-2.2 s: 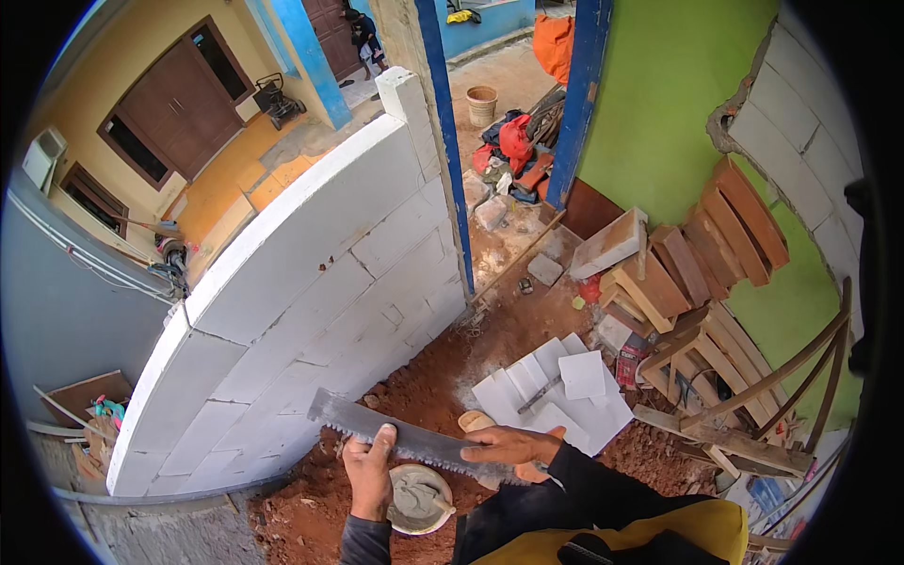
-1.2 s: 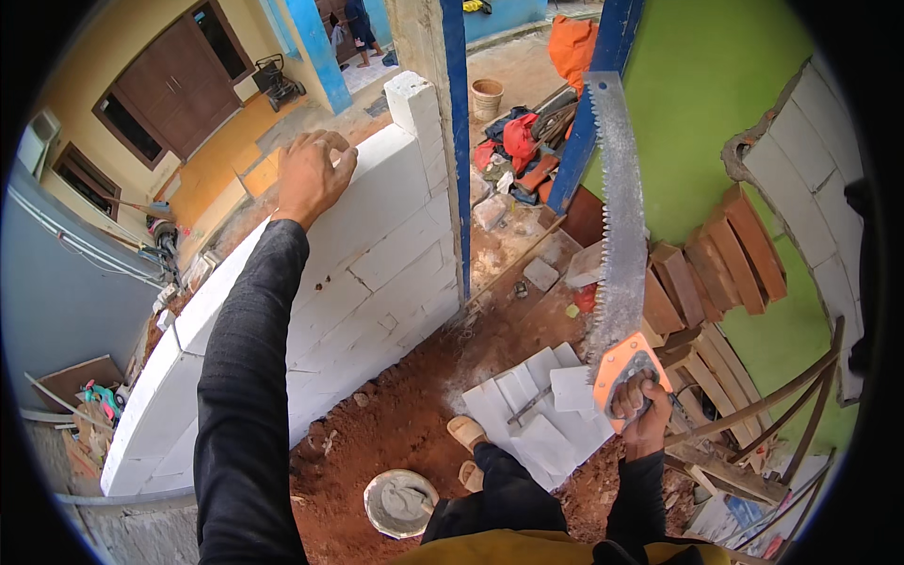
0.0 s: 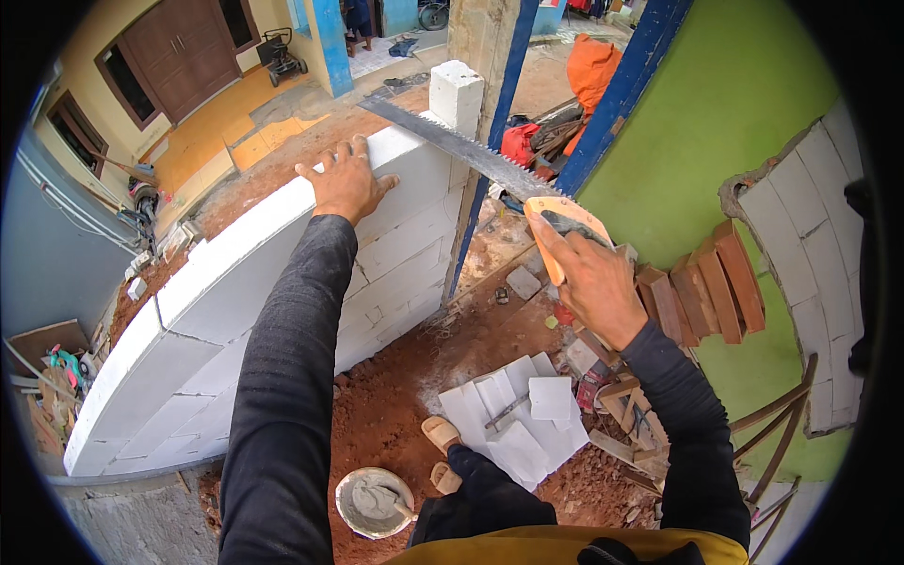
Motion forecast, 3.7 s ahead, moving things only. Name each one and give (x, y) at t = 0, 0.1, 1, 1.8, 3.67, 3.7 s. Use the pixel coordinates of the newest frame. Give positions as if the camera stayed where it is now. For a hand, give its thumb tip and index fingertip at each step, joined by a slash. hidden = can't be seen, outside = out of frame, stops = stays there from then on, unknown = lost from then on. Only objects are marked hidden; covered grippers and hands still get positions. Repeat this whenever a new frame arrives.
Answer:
hand saw with orange handle: (497, 169) (497, 167) (468, 145) (512, 163) (557, 356) (557, 357)
long narrow white concrete block: (455, 113) (455, 113) (455, 113) (455, 113) (449, 90) (449, 87)
right hand: (568, 280)/(538, 218) (560, 276)/(530, 214) (524, 244)/(488, 195) (571, 278)/(551, 216) (574, 435)/(579, 411) (573, 435)/(577, 411)

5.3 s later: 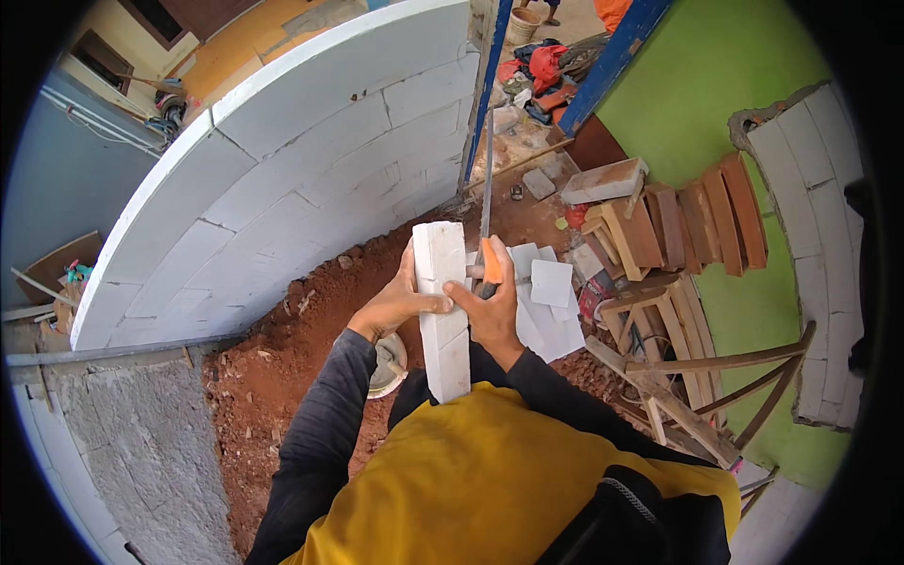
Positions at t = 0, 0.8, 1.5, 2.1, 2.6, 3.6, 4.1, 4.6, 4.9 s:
hand saw with orange handle: (487, 205) (550, 289) (527, 333) (527, 341) (533, 343) (528, 336) (542, 357) (523, 339) (535, 357)
long narrow white concrete block: (444, 311) (364, 361) (473, 321) (487, 318) stops
left hand: (452, 301)/(425, 235) (356, 338)/(365, 339) (487, 332)/(478, 309) (498, 326)/(483, 305) (500, 326)/(485, 309) stops
right hand: (447, 287)/(494, 236) (574, 336)/(572, 331) (550, 380)/(552, 363) (557, 379)/(556, 364) (564, 375)/(561, 360) (562, 364)/(558, 351) (565, 373)/(563, 358) (555, 369)/(553, 358) (558, 376)/(557, 363)

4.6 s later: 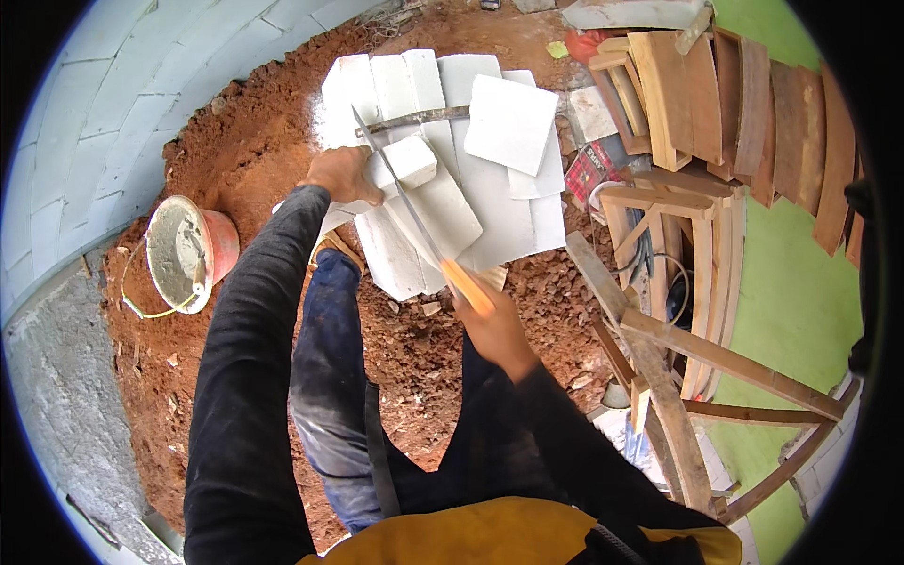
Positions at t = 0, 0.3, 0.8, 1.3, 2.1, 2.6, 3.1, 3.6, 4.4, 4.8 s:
hand saw with orange handle: (422, 229) (441, 269) (442, 240) (510, 198) (487, 168) stops
long narrow white concrete block: (360, 185) (359, 186) (340, 200) (339, 246) (384, 326) (390, 407) (215, 333) (377, 138) (380, 129) (380, 129)
mortar trowel with wooden handle: (196, 266) (196, 266) (196, 266) (196, 266) (196, 266) (196, 266) (196, 266) (196, 266) (206, 266) (207, 248)
left hand: (374, 203)/(362, 160) (374, 201)/(363, 164) (362, 204)/(349, 148) (307, 220)/(319, 187) (234, 297)/(306, 259) (310, 440)/(358, 394) (217, 363)/(231, 337) (291, 421)/(273, 367) (293, 391)/(284, 355) (286, 374)/(276, 342)
right hand: (466, 318)/(469, 287) (472, 332)/(477, 299) (475, 335)/(483, 306) (527, 298)/(536, 257) (420, 303)/(394, 310) (396, 361)/(408, 356) (184, 315)/(202, 303) (387, 184)/(403, 128) (222, 274)/(238, 257) (234, 246)/(236, 226)

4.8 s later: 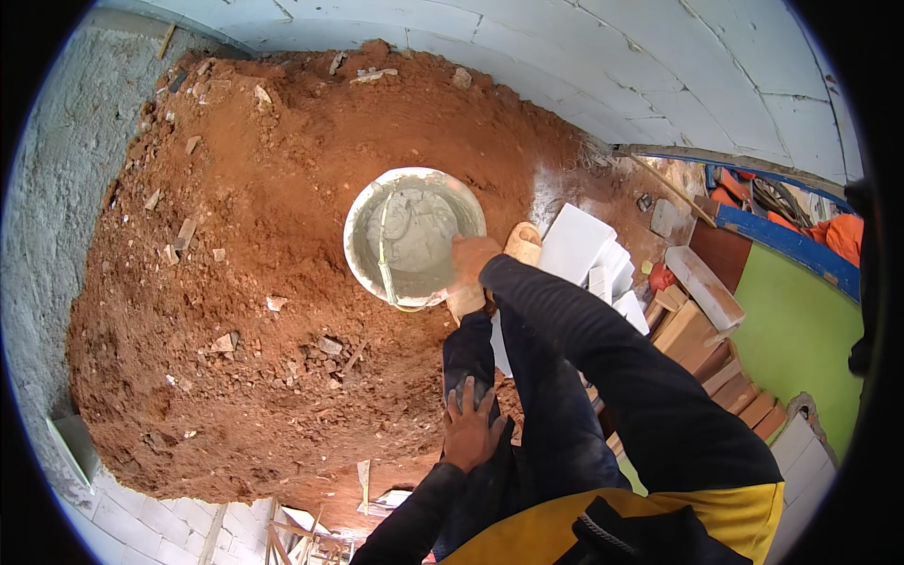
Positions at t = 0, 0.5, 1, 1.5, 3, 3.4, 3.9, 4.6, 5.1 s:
mortar trowel with wooden handle: (446, 257) (451, 249) (604, 274) (789, 296) (837, 202) (818, 224) (811, 187) (844, 222) (860, 220)
left hand: (504, 422)/(491, 391) (500, 417)/(487, 386) (472, 360)/(457, 337) unknown
right hand: (458, 270)/(462, 249) (476, 273)/(483, 262) (593, 322)/(586, 319) (763, 324)/(739, 310) (828, 186)/(822, 194) (808, 208)/(800, 217) (808, 171)/(788, 170) (839, 213)/(829, 208) (853, 211)/(844, 210)

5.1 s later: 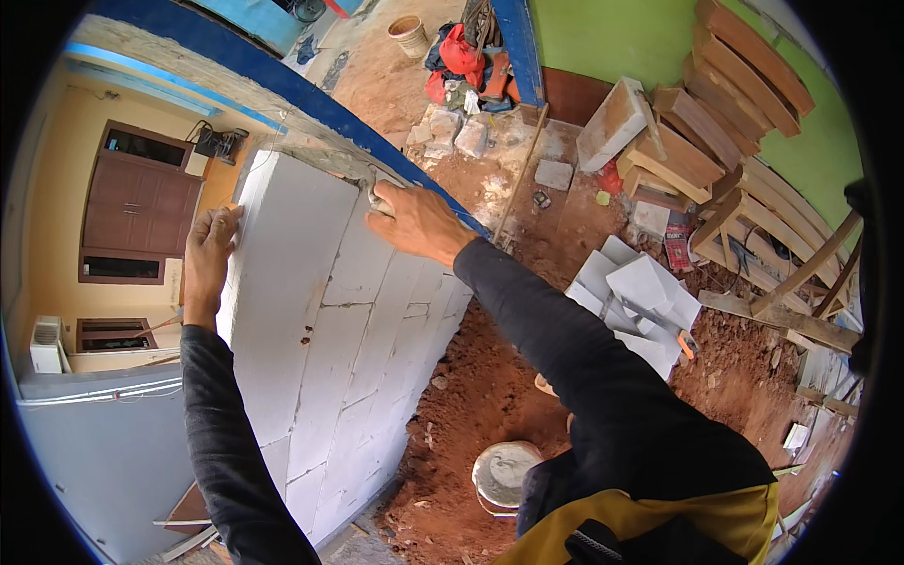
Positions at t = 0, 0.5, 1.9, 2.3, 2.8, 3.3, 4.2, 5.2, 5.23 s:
mortar trowel with wooden handle: (373, 191) (532, 389) (537, 467) (539, 473) (488, 346) (404, 193) (386, 172) (399, 180) (394, 179)
left hand: (222, 209)/(236, 222) (257, 268)/(221, 247) (639, 473)/(608, 466) (630, 480)/(601, 472) (548, 517)/(538, 511) (512, 523)/(521, 519) (498, 524)/(504, 519) (473, 536)/(476, 533) (473, 537)/(475, 533)
right hand: (375, 216)/(390, 206) (552, 411)/(552, 404) (554, 460)/(557, 455) (559, 466)/(558, 451) (525, 367)/(542, 360) (415, 186)/(429, 205) (391, 159)/(405, 182) (410, 171)/(429, 184) (405, 167)/(422, 181)

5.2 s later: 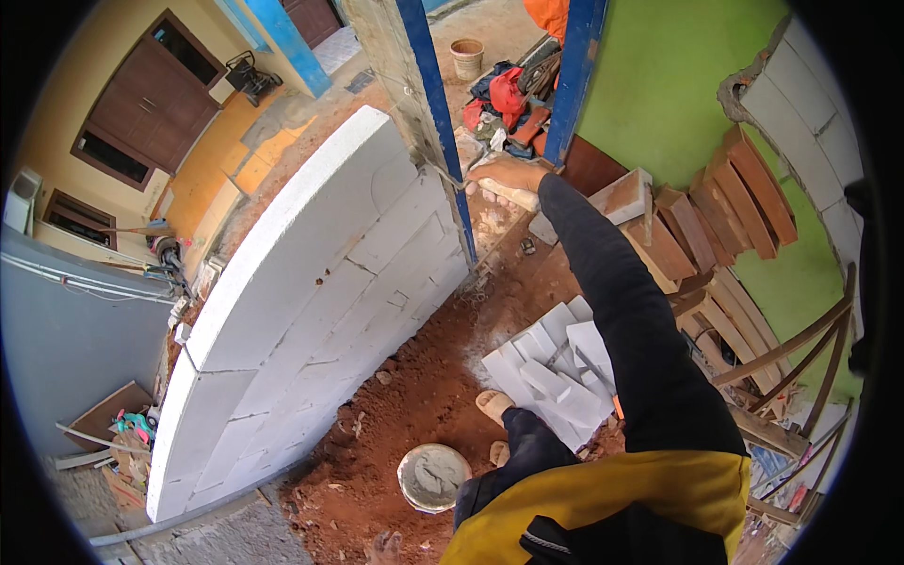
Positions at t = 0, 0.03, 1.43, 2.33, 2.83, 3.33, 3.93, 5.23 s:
mortar trowel with wooden handle: (455, 181) (452, 178) (562, 247) (592, 433) (586, 405) (486, 245) (450, 128) (489, 235)
thin white string: hidden hidden hidden (450, 177) (614, 150) hidden hidden hidden
left hand: (395, 522)/(396, 521) (395, 522)/(395, 521) (415, 356)/(400, 339) (471, 185)/(471, 189) (618, 176)/(609, 173) (598, 258)/(589, 233) (421, 470)/(410, 460) (407, 524)/(406, 520)
right hand: (469, 178)/(474, 194) (467, 173)/(471, 189) (580, 275)/(575, 292) (591, 458)/(593, 466) (587, 429)/(588, 437) (516, 276)/(520, 261) (473, 135)/(487, 154) (513, 275)/(524, 261)

